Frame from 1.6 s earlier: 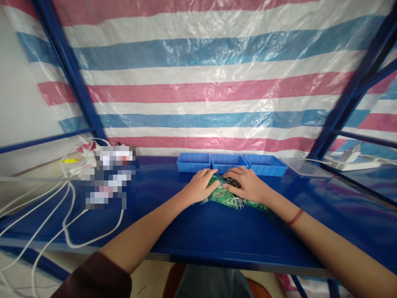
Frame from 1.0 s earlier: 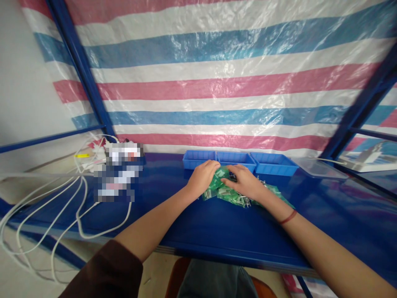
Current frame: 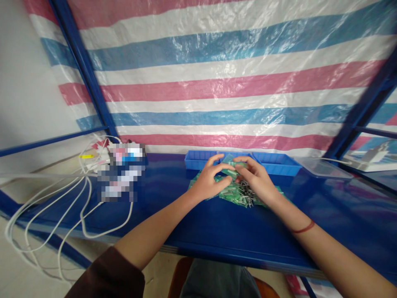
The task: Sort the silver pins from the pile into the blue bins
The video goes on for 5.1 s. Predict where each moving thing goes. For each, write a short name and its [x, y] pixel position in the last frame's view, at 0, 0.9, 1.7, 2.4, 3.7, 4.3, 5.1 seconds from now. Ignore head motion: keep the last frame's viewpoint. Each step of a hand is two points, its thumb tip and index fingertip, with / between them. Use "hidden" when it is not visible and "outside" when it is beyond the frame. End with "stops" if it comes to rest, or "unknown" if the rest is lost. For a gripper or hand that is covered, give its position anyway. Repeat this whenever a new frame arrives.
small green bag of pins: hidden [224, 188] [229, 167] [229, 165] hidden hidden hidden
small green bag of pins: hidden hidden hidden hidden [222, 177] [228, 164] [208, 153]
left hand: [230, 176]/[234, 170] [199, 155]/[199, 156] [222, 161]/[227, 169] [225, 168]/[232, 164] [206, 157]/[206, 152] [224, 166]/[224, 164] [204, 151]/[199, 145]
right hand: [234, 165]/[233, 163] [224, 190]/[220, 190] [233, 170]/[230, 169] [242, 158]/[233, 163] [229, 176]/[224, 176] [241, 159]/[236, 165] [225, 183]/[216, 175]

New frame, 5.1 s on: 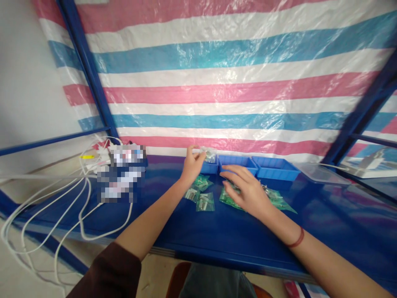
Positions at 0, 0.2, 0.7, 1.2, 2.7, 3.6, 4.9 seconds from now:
small green bag of pins: [208, 156] [197, 153] hidden hidden hidden hidden hidden
small green bag of pins: [205, 202] [205, 202] [211, 194] [218, 174] hidden hidden hidden
small green bag of pins: [192, 195] [192, 195] [192, 195] [192, 195] [192, 198] [223, 169] [203, 160]
left hand: [205, 154]/[200, 148] [194, 150]/[193, 148] [205, 157]/[205, 160] [220, 169]/[221, 171] [197, 155]/[196, 157] [223, 172]/[226, 164] [203, 154]/[206, 156]
right hand: [225, 186]/[217, 178] [204, 212]/[199, 193] [206, 199]/[201, 184] [216, 180]/[216, 169] [193, 207]/[194, 199] [225, 166]/[223, 169] [216, 183]/[214, 185]

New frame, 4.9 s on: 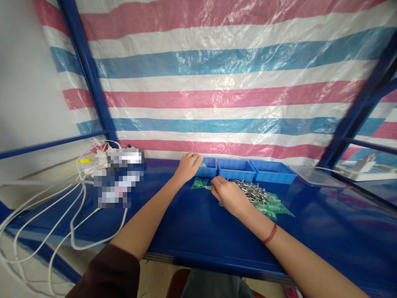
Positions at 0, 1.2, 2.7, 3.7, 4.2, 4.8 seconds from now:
small green bag of pins: [212, 187] [219, 171] hidden hidden hidden hidden
small green bag of pins: [199, 184] [199, 184] [224, 167] [195, 157] [202, 164] hidden
small green bag of pins: hidden hidden [229, 195] [229, 197] [228, 185] [225, 175]
left hand: [202, 158]/[205, 160] [217, 163]/[220, 162] [220, 170]/[218, 171] [194, 156]/[190, 150] [206, 162]/[206, 163] [222, 172]/[227, 170]
right hand: [214, 186]/[213, 188] [227, 173]/[221, 170] [232, 161]/[228, 166] [228, 209]/[225, 196] [228, 182]/[226, 188] [231, 167]/[230, 170]

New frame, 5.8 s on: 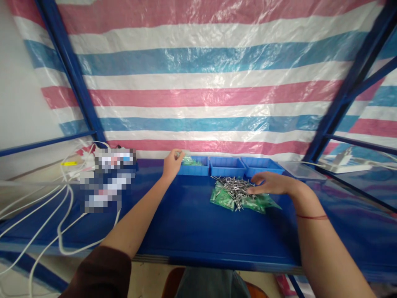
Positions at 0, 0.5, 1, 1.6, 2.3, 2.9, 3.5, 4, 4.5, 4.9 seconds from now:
small green bag of pins: hidden [263, 194] [260, 181] [220, 169] [200, 159] hidden hidden hidden hidden hidden
small green bag of pins: [268, 202] [268, 202] [268, 202] [269, 202] [271, 201] [277, 186] [237, 175] [233, 169] [200, 161] hidden
left hand: [185, 154]/[183, 153] [199, 165]/[198, 161] [234, 204]/[240, 194] [220, 169]/[218, 163] [196, 158]/[202, 159] [245, 183]/[244, 183] [228, 175]/[232, 175] [226, 170]/[224, 172] [198, 159]/[197, 157] [242, 201]/[238, 200]
right hand: [248, 192]/[250, 185] [258, 194]/[253, 184] [262, 174]/[257, 170] [231, 175]/[228, 168] [263, 191]/[263, 189] [271, 179]/[271, 173] [243, 166]/[241, 173] [245, 173]/[246, 167] [256, 205]/[258, 200] [258, 203]/[255, 203]

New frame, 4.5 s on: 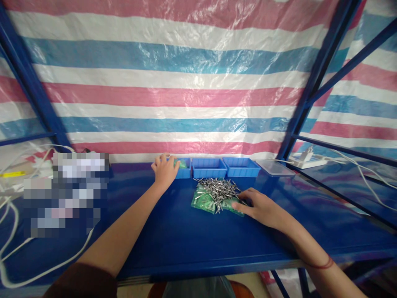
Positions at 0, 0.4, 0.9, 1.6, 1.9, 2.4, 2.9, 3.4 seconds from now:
small green bag of pins: [232, 204] [230, 201] [212, 174] [210, 177] [183, 160] [180, 165] hidden hidden
small green bag of pins: [202, 197] [202, 197] [202, 197] [202, 197] [202, 197] [202, 193] [209, 174] [210, 177]
left hand: [178, 162]/[177, 160] [221, 204]/[217, 202] [214, 178]/[212, 180] [205, 169]/[207, 168] [181, 156]/[179, 156] [181, 161]/[181, 160] [209, 175]/[208, 176] [201, 167]/[206, 168]
right hand: [234, 206]/[237, 200] [236, 203]/[233, 203] [218, 170]/[219, 177] [216, 176]/[212, 175] [207, 210]/[206, 199] [211, 189]/[208, 192] [221, 165]/[217, 174] [216, 176]/[215, 175]

